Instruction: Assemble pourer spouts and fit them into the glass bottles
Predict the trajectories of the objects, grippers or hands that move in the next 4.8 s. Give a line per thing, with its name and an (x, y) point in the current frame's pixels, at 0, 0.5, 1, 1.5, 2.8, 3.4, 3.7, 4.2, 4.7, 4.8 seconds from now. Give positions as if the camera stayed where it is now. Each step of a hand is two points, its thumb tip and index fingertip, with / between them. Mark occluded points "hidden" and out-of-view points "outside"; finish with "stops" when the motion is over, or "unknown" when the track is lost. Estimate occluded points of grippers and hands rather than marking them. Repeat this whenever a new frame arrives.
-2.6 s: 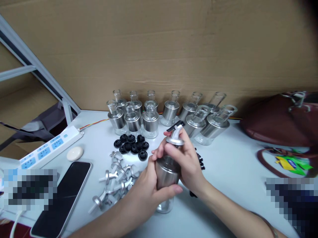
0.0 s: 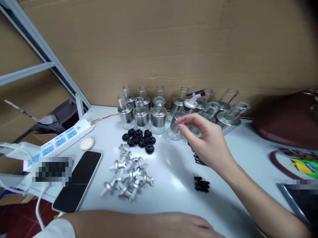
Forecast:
silver pourer spout: hidden (141, 178) (142, 176) (146, 176) (166, 163) (169, 169) (172, 168) (169, 166) (171, 167) (172, 167)
black pocket wifi device with green lights: (53, 169) (53, 169) (53, 169) (55, 167) (53, 163) stops
right hand: (180, 125)/(178, 126) (149, 188)/(149, 179) (147, 181)/(147, 180) (154, 178)/(152, 178) (174, 165)/(171, 166) (174, 169)/(172, 165) (177, 164)/(171, 158) (187, 156)/(185, 157) (198, 170)/(198, 176) (198, 173)/(197, 178)

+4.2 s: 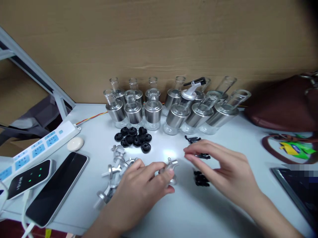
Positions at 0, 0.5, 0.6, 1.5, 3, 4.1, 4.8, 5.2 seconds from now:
silver pourer spout: (170, 169) (172, 169) (172, 169) (172, 168) (177, 171) (179, 165) (185, 157) (187, 154)
small black spout cap: hidden hidden hidden (186, 162) (187, 166) (196, 164) hidden hidden
left hand: (174, 183)/(172, 174) (174, 183)/(172, 174) (173, 181)/(173, 175) (174, 180)/(172, 172) (178, 187)/(175, 174) (152, 163)/(155, 148) (142, 155)/(146, 148) (140, 154)/(145, 147)
right hand: (188, 154)/(186, 156) (198, 165)/(198, 172) (198, 168)/(197, 174) (190, 160)/(185, 165) (186, 164)/(176, 158) (197, 162)/(181, 160) (190, 162)/(192, 159) (191, 156)/(192, 156)

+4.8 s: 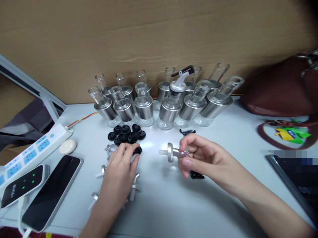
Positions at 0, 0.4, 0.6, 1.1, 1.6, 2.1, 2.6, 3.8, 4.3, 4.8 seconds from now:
silver pourer spout: (173, 153) (176, 151) (177, 149) (170, 164) (169, 173) (166, 170) (162, 160) (163, 165) (163, 166) (161, 173)
black ribbed rubber stopper: (138, 150) (137, 151) (142, 149) (158, 166) (158, 173) (157, 172) (160, 166) (162, 172) (162, 174) (161, 179)
left hand: (135, 153)/(139, 146) (133, 152)/(137, 146) (135, 153)/(137, 144) (151, 171)/(154, 167) (154, 177)/(155, 173) (154, 180)/(154, 167) (153, 173)/(162, 170) (155, 178)/(159, 157) (156, 182)/(153, 153) (150, 188)/(159, 173)
right hand: (179, 159)/(182, 155) (181, 152)/(183, 151) (180, 150)/(181, 149) (172, 168)/(174, 165) (167, 178)/(175, 178) (165, 169)/(162, 169) (161, 174)/(152, 160) (163, 186)/(158, 169) (164, 191)/(161, 176) (172, 195)/(164, 187)

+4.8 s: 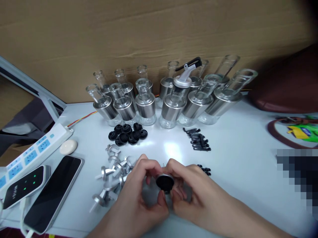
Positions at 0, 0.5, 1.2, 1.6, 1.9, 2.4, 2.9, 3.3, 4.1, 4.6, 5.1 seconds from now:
silver pourer spout: (165, 176) (164, 170) (166, 166) (165, 172) (165, 171) (167, 169) (173, 169) (172, 168) (173, 169) (174, 178) (178, 183)
small black spout cap: hidden hidden (157, 149) (155, 158) (155, 158) (159, 156) (168, 155) (166, 154) (167, 153) (166, 159) (170, 163)
black ribbed rubber stopper: (165, 183) (167, 183) (167, 178) (166, 188) (167, 189) (167, 187) (171, 187) (171, 186) (171, 186) (174, 196) (177, 202)
black plastic lever: hidden hidden hidden hidden (202, 136) (202, 136) (181, 146) (176, 154) (176, 156) (176, 164) (180, 169)
left hand: (153, 191)/(163, 177) (156, 186)/(158, 186) (156, 179)/(167, 164) (156, 185)/(170, 174) (154, 186)/(173, 176) (155, 183)/(174, 174) (155, 184)/(177, 177) (156, 180)/(177, 175) (156, 181)/(175, 172) (159, 187)/(174, 178) (161, 186)/(177, 185)
right hand: (176, 199)/(168, 191) (180, 189)/(171, 187) (169, 181)/(171, 172) (206, 132)/(203, 135) (201, 134)/(203, 138) (202, 135)/(208, 141) (185, 150)/(193, 155) (183, 160)/(190, 166) (182, 165)/(181, 165) (180, 174)/(178, 170) (187, 173)/(170, 167)

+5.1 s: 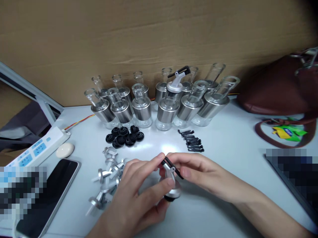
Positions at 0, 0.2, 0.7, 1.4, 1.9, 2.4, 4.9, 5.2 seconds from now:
silver pourer spout: (171, 181) (176, 184) (177, 183) (180, 185) (179, 183) (187, 172) (207, 158) (205, 160)
small black spout cap: (163, 162) (167, 163) (168, 163) (178, 169) (179, 165) (180, 161) hidden hidden
black plastic lever: (173, 167) (177, 166) (178, 168) (184, 173) (181, 170) (182, 160) (199, 155) (196, 155)
glass bottle with steel sleeve: (189, 108) (189, 108) (189, 108) (189, 108) (189, 108) (189, 108) (175, 183) (174, 183)
left hand: (156, 185)/(171, 183) (159, 187)/(170, 183) (162, 187)/(175, 184) (165, 185)/(174, 189) (162, 185)/(175, 189) (159, 187)/(176, 191) (174, 204)/(178, 183) (180, 220)/(179, 195)
right hand: (178, 170)/(163, 166) (178, 171)/(162, 175) (180, 163)/(162, 176) (179, 160)/(165, 179) (179, 165)/(168, 179) (181, 149)/(176, 174) (171, 161)/(176, 160) (176, 158)/(174, 148)

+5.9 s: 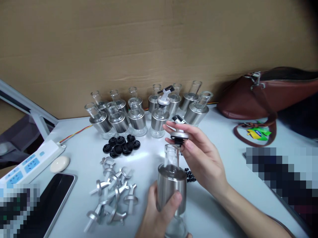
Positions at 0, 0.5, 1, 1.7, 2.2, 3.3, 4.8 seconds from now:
silver pourer spout: (179, 132) (168, 137) (169, 141) (168, 146) (248, 99) (185, 98) (185, 98)
black ribbed rubber stopper: (178, 141) (166, 146) (168, 149) (168, 156) (230, 114) hidden hidden
black plastic lever: (179, 119) (171, 127) (172, 130) (169, 134) (279, 77) (190, 90) (190, 90)
glass bottle with steel sleeve: (172, 190) (168, 189) (170, 190) (169, 191) (193, 144) (177, 119) (177, 119)
silver pourer spout: (131, 198) (131, 198) (131, 198) (131, 198) (131, 198) (131, 198) (162, 189)
left hand: (181, 233)/(179, 193) (179, 232)/(174, 194) outside/(179, 196) (189, 235)/(177, 199) (181, 224)/(174, 190) (176, 222)/(186, 201) (156, 203)/(159, 184)
right hand: (186, 140)/(180, 128) (159, 167)/(164, 138) (158, 179)/(165, 143) (160, 165)/(165, 152) unknown

